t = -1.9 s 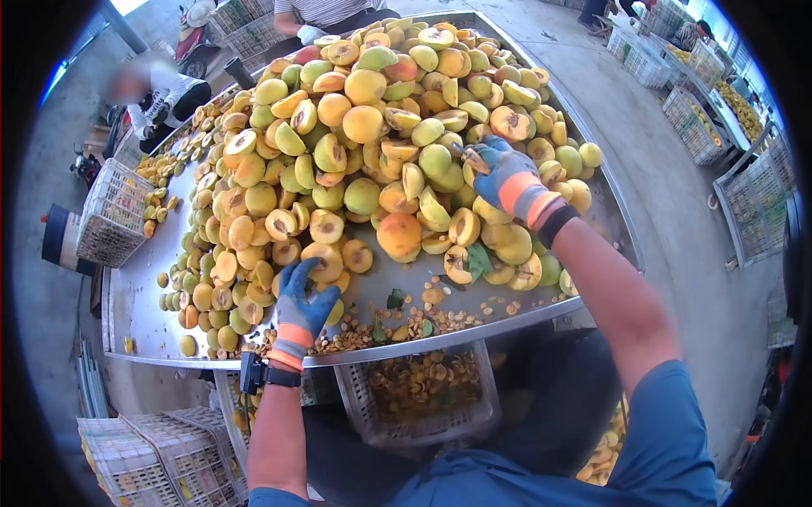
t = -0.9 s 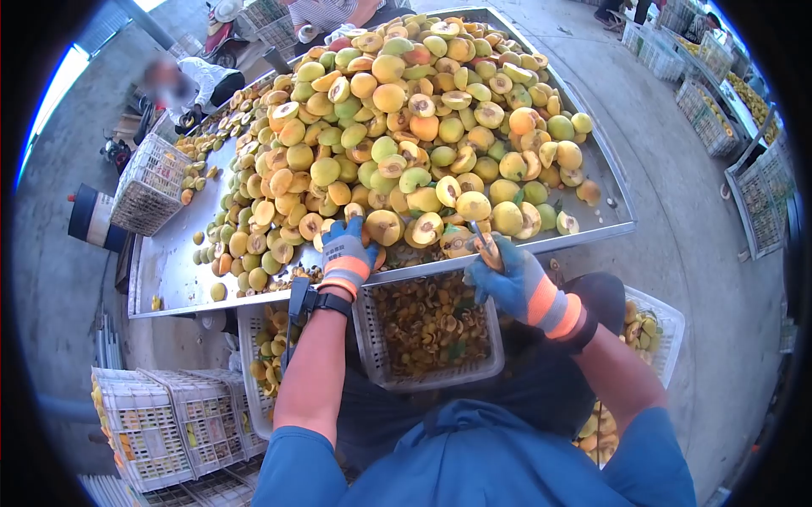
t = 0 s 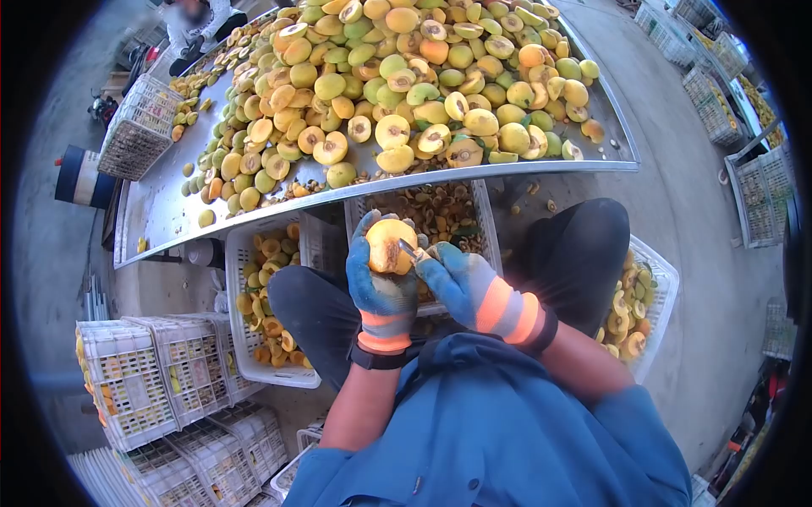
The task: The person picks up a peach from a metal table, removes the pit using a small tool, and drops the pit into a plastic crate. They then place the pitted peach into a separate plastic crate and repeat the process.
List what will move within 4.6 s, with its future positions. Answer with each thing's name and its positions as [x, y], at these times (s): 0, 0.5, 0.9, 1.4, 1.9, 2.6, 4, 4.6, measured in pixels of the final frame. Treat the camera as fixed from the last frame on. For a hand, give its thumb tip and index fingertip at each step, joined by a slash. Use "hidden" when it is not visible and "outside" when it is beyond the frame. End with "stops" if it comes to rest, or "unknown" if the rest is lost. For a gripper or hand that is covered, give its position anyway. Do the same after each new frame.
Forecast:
small metal pitting tool: [416, 255] [424, 281] [431, 285] [444, 293] [434, 267] [423, 214] [406, 273] [411, 276]
orange-yellow peach half: [390, 245] [410, 268] [419, 269] [408, 266] hidden hidden hidden hidden
yellow peach half: [395, 158] [395, 158] [395, 158] [395, 158] [395, 158] [376, 205] [396, 262] [403, 261]
left hand: [361, 241]/[379, 213] [390, 261]/[402, 241] [383, 252]/[414, 247] [413, 261]/[399, 241] [343, 176]/[328, 173] [396, 222]/[364, 179] [398, 253]/[395, 242] [378, 248]/[404, 243]
right hand: [428, 275]/[418, 266] [428, 293]/[434, 291] [438, 299]/[433, 295] [451, 280]/[451, 311] [442, 283]/[439, 280] [434, 236]/[432, 238] [419, 295]/[417, 294] [432, 305]/[419, 289]

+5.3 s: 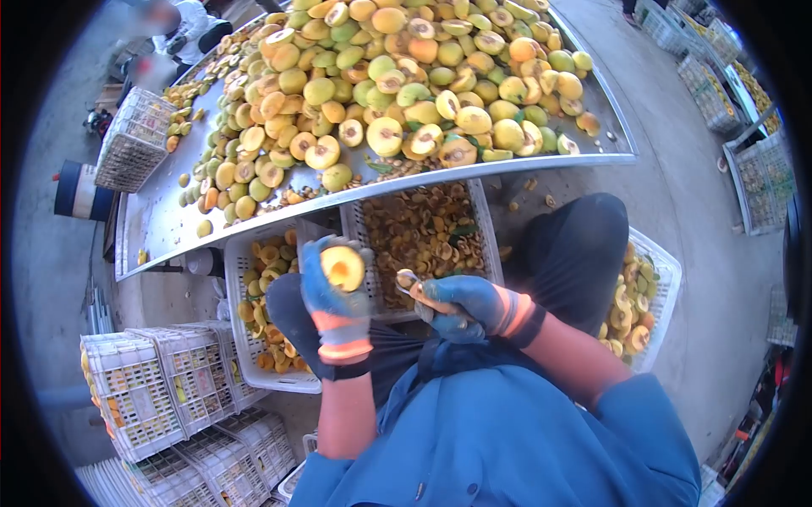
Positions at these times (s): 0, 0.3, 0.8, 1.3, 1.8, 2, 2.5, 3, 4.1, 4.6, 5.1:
small metal pitting tool: [419, 290] [415, 285] [441, 245] [404, 231] [408, 266] [406, 274] [413, 282] [423, 278] [412, 218] [401, 257] [413, 272]
yellow peach half: [384, 136] [384, 136] [383, 147] [373, 226] [388, 263] [390, 265] [405, 266] [303, 277] hidden hidden hidden
yellow peach half: hidden hidden [385, 140] [385, 140] [385, 140] [385, 140] [385, 140] [385, 140] [358, 192] [381, 255] [401, 268]
left hand: [354, 258]/[340, 243] [269, 222]/[261, 212] [390, 153]/[360, 143] [349, 223]/[371, 202] [363, 252]/[382, 233] [351, 259]/[381, 241] [372, 256]/[398, 244] [300, 272]/[286, 259] [355, 198]/[356, 172] [381, 252]/[381, 231] [411, 262]/[406, 246]
right hand: [427, 283]/[429, 318] [427, 302]/[425, 299] [450, 268]/[443, 258] [417, 249]/[409, 245] [414, 273]/[405, 284] [412, 286]/[407, 290] [415, 284]/[419, 310] [425, 291]/[439, 295] [423, 240]/[421, 240] [407, 274]/[405, 269] [414, 289]/[411, 287]

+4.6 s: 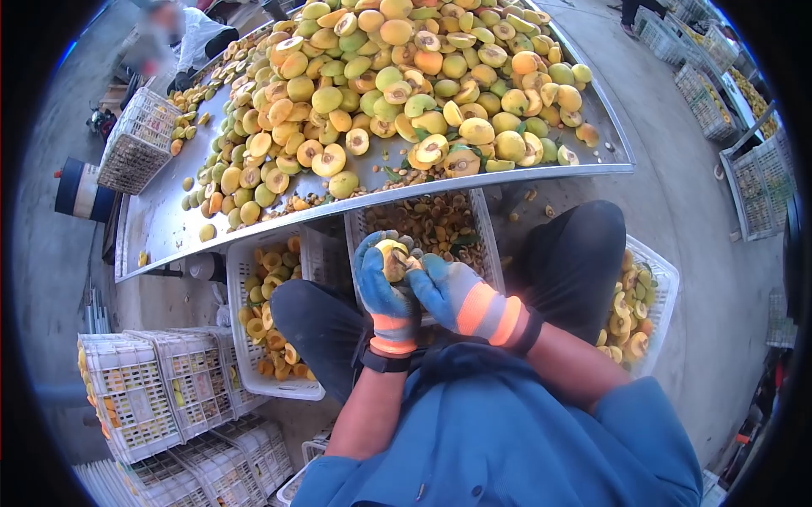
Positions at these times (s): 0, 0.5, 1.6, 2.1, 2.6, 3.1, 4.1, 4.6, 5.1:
small metal pitting tool: [409, 261] [420, 277] [438, 304] [435, 312] [433, 289] [450, 273] [439, 257] [422, 282] [421, 289]
yellow peach half: [391, 259] [408, 272] [427, 285] [417, 289] hidden hidden hidden hidden hidden
yellow peach half: [431, 148] [431, 148] [431, 148] [431, 148] [431, 148] [438, 155] [394, 286] [402, 281] [411, 283]
left hand: [390, 256]/[390, 236] [418, 267]/[414, 251] [405, 268]/[427, 268] [399, 267]/[418, 272] [261, 271]/[248, 265] [444, 159]/[425, 145] [390, 283]/[398, 264] [381, 275]/[393, 255] [400, 269]/[413, 263]
right hand: [415, 277]/[413, 273] [421, 293]/[417, 292] [435, 297]/[448, 322] [431, 305]/[442, 330] [437, 295]/[449, 298] [457, 284]/[465, 281] [442, 278]/[441, 276] [425, 293]/[421, 298] [423, 296]/[420, 302]

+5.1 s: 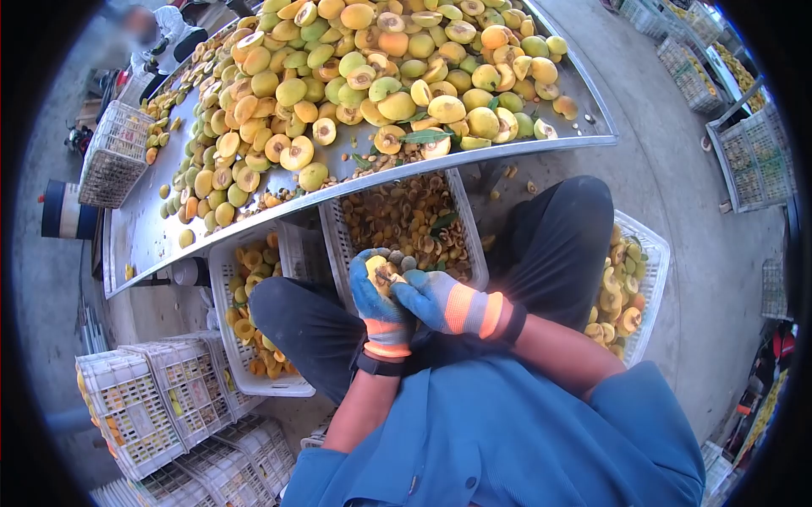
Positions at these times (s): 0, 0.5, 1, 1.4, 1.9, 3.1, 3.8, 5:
small metal pitting tool: [395, 279] [400, 285] [419, 293] [391, 270] [422, 271] [401, 232] [408, 244] [385, 276]
yellow peach half: [382, 275] [388, 273] [406, 270] [280, 291] hidden hidden hidden hidden
yellow peach half: [390, 139] [390, 139] [390, 139] [390, 139] [388, 132] [374, 245] [368, 251] [367, 274]
left hand: [368, 262]/[383, 254] [351, 263]/[383, 259] [392, 251]/[414, 259] [290, 275]/[274, 273] [386, 135]/[366, 121] [352, 250]/[359, 224] [344, 252]/[351, 221] [346, 259]/[365, 247]
right hand: [396, 287]/[396, 293] [400, 301]/[399, 297] [414, 284]/[424, 311] [396, 283]/[400, 290] [422, 276]/[433, 282] [403, 253]/[398, 240] [399, 267]/[400, 249] [391, 281]/[397, 310]

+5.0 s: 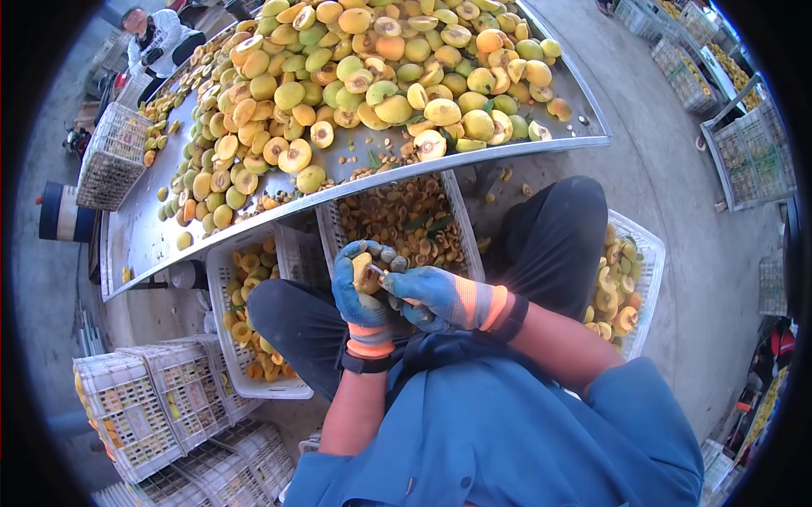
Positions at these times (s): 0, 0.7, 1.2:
small metal pitting tool: [383, 275] [391, 291] [394, 276]
yellow peach half: [365, 273] [383, 272] [292, 278]
left hand: [344, 258]/[363, 246] [352, 255]/[384, 257] [300, 266]/[284, 257]
right hand: [388, 280]/[395, 308] [389, 290]/[402, 315] [401, 286]/[414, 290]

